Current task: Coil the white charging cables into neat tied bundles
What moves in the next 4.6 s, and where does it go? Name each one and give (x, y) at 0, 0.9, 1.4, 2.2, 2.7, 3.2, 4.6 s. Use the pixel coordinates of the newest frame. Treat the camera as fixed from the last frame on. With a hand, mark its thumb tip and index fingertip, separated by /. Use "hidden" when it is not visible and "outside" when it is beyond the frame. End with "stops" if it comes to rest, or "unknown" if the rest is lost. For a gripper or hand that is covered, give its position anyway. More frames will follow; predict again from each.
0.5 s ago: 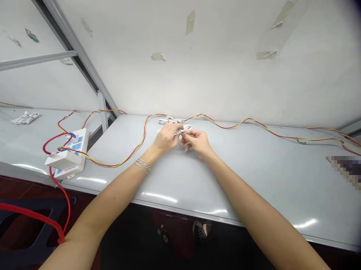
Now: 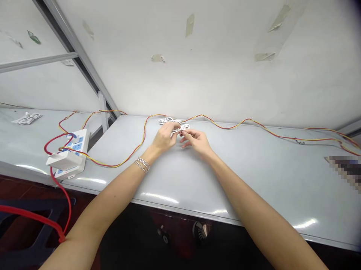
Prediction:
left hand: (178, 131)/(180, 128) (180, 132)/(181, 129) (181, 134)/(181, 131) (181, 133)/(180, 130) (179, 133)/(180, 130) (183, 135)/(179, 129) (185, 136)/(182, 130)

